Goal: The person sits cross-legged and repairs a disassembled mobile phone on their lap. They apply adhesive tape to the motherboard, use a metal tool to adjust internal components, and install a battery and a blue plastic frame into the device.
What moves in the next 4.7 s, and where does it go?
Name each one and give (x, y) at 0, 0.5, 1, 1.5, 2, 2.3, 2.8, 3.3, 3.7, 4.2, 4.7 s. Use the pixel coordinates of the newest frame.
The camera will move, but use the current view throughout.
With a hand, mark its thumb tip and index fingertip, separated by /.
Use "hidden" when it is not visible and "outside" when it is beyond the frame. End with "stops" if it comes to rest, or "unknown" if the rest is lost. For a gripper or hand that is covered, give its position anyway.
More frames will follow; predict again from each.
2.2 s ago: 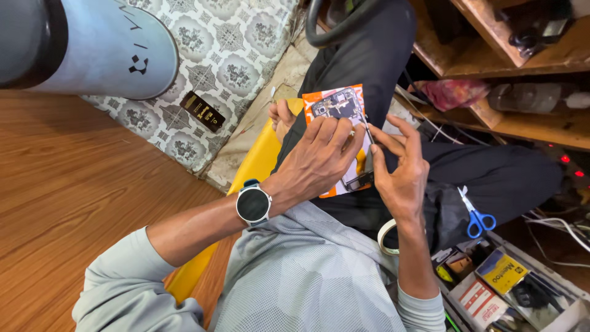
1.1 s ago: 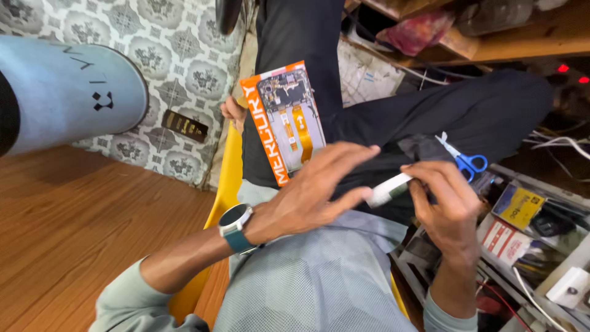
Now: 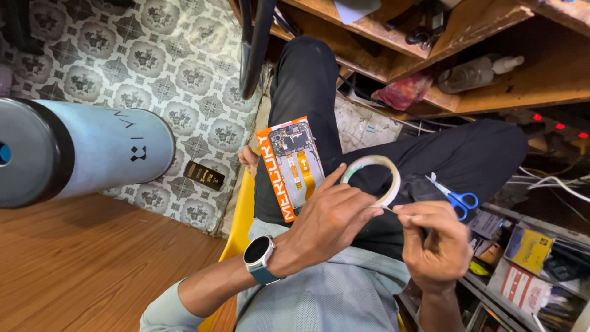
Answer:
roll of white adhesive tape: (372, 182) (363, 193) (352, 196) (357, 198) (382, 219) (380, 237) (363, 235) stops
white tape strip: (389, 209) (389, 211) (381, 215) (382, 217) (419, 219) (442, 221) (365, 203) (335, 216) (322, 210) (338, 176) (318, 174)
left hand: (377, 215)/(374, 205) (377, 218)/(372, 211) (372, 223)/(367, 214) (370, 222)/(367, 215) (375, 216)/(384, 222) (384, 232)/(386, 201) (359, 208)/(364, 211) (329, 226)/(325, 222) (321, 227)/(316, 222) (319, 219)/(314, 193) (310, 203)/(313, 185)
right hand: (396, 212)/(423, 208) (396, 211)/(404, 211) (386, 219)/(391, 206) (391, 222)/(397, 212) (435, 253)/(447, 234) (486, 233)/(449, 216) (421, 215)/(364, 197) (343, 211)/(342, 202) (331, 209)/(323, 191) (344, 169)/(343, 165) (317, 164)/(318, 157)

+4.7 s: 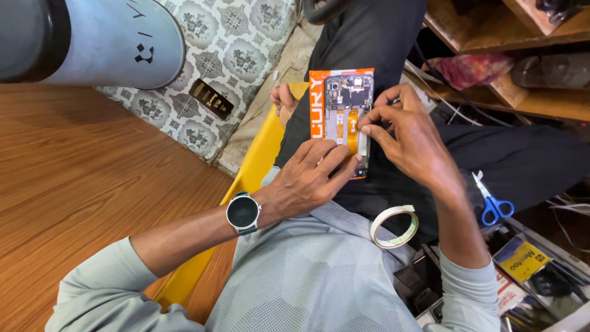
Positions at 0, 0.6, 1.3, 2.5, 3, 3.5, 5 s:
roll of white adhesive tape: (395, 227) (395, 227) (395, 227) (395, 227) (395, 227) (415, 230) (379, 226)
white tape strip: (363, 143) (365, 138) (364, 137) (368, 133) stops
left hand: (344, 177)/(355, 157) (344, 171)/(360, 148) (341, 170)/(360, 147) (344, 173)/(357, 151) (346, 175)/(357, 160) (399, 240)/(403, 196) (379, 211)/(376, 187)
right hand: (364, 130)/(368, 121) (367, 126)/(369, 118) (366, 128)/(367, 114) (365, 108)/(391, 88) (413, 136)/(416, 124) (431, 219)/(438, 207) (400, 181)/(420, 163)

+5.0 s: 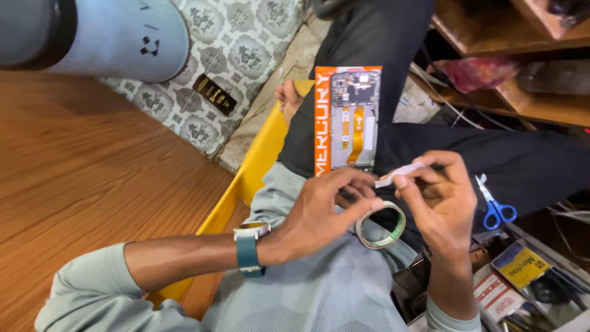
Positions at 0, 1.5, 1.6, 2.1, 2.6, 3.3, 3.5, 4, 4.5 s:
white tape strip: (399, 173) (334, 140) (333, 140) (332, 139) (331, 136) (332, 132) (334, 128) stops
left hand: (379, 207)/(377, 183) (317, 173)/(327, 152) (321, 170)/(327, 152) (324, 175)/(326, 151) (327, 181)/(322, 163) (328, 179)/(319, 166) (323, 173)/(324, 153) (325, 181)/(333, 163) (348, 175)/(353, 141)
right hand: (400, 178)/(421, 160) (341, 132)/(344, 125) (341, 132)/(344, 125) (341, 128)/(342, 121) (338, 126)/(341, 117) (334, 110)/(396, 52) (335, 105)/(406, 51) (383, 137)/(400, 109) (367, 142)/(374, 122)

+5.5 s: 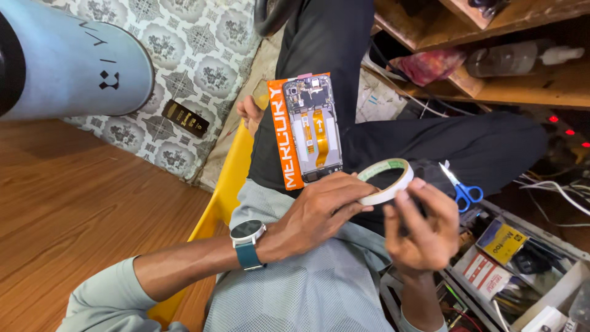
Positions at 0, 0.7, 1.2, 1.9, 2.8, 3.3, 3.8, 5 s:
roll of white adhesive tape: (383, 182) (373, 169) (369, 165) (363, 182) (384, 219) (363, 218) stops
small white tape piece: hidden hidden hidden (393, 203) (429, 196) (366, 175) (355, 171) (327, 118)
left hand: (365, 210)/(372, 191) (358, 207)/(374, 188) (352, 203)/(372, 182) (371, 217)/(378, 196) (380, 224)/(388, 199) (358, 182)/(355, 176) (344, 179)/(343, 170) (349, 158)/(328, 127)
right hand: (390, 200)/(401, 191) (385, 201)/(403, 193) (380, 197)/(403, 186) (389, 205)/(406, 194) (447, 209)/(437, 194) (369, 181)/(374, 174) (363, 174)/(365, 168) (364, 183)/(365, 151)

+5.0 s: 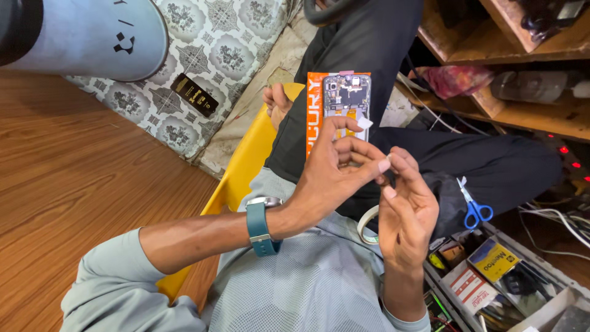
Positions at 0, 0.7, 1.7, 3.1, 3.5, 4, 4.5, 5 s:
disassembled phone: (346, 115) (346, 115) (346, 115) (330, 144) (329, 146) stops
orange Mercury box: (327, 116) (327, 116) (327, 116) (318, 178) (315, 177) (320, 178) stops
small white tape piece: (364, 124) (355, 122) (365, 127) (336, 71) (332, 73) (336, 72) (330, 82) (330, 85)
left hand: (381, 166)/(362, 132) (374, 161)/(350, 130) (378, 168)/(363, 138) (318, 131)/(328, 81) (321, 127)/(324, 78) (321, 113)/(328, 75) (320, 115)/(319, 84) (320, 113)/(319, 85)
right hand: (388, 192)/(394, 161) (389, 175)/(448, 145) (405, 175)/(461, 160) (335, 125)/(395, 85) (332, 124)/(380, 98) (350, 132)/(407, 96) (332, 127)/(373, 92) (341, 134)/(389, 87)

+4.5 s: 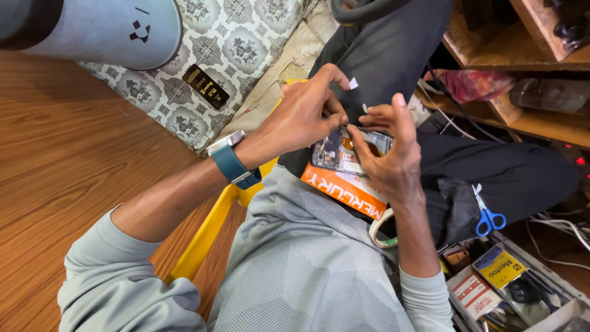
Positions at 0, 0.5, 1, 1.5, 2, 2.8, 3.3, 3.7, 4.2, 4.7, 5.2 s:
small white tape piece: (353, 84) (352, 86) (353, 88) (356, 90) (358, 95) (355, 92) (355, 92) (356, 95) (361, 99) (359, 95) (365, 109)
left hand: (340, 116)/(341, 85) (341, 114)/(341, 86) (342, 117)/(343, 88) (343, 119)/(345, 91) (343, 126)/(344, 94) (343, 116)/(344, 93) (340, 111)/(344, 91) (344, 120)/(343, 96) (348, 134)/(349, 99) (346, 129)/(347, 95) (353, 136)/(353, 107)
right hand: (351, 128)/(401, 97) (360, 136)/(413, 92) (356, 131)/(413, 94) (357, 130)/(412, 100) (352, 126)/(414, 76) (352, 125)/(393, 86) (372, 125)/(398, 93) (357, 129)/(392, 92) (359, 129)/(405, 92) (362, 127)/(402, 89) (367, 129)/(411, 93)

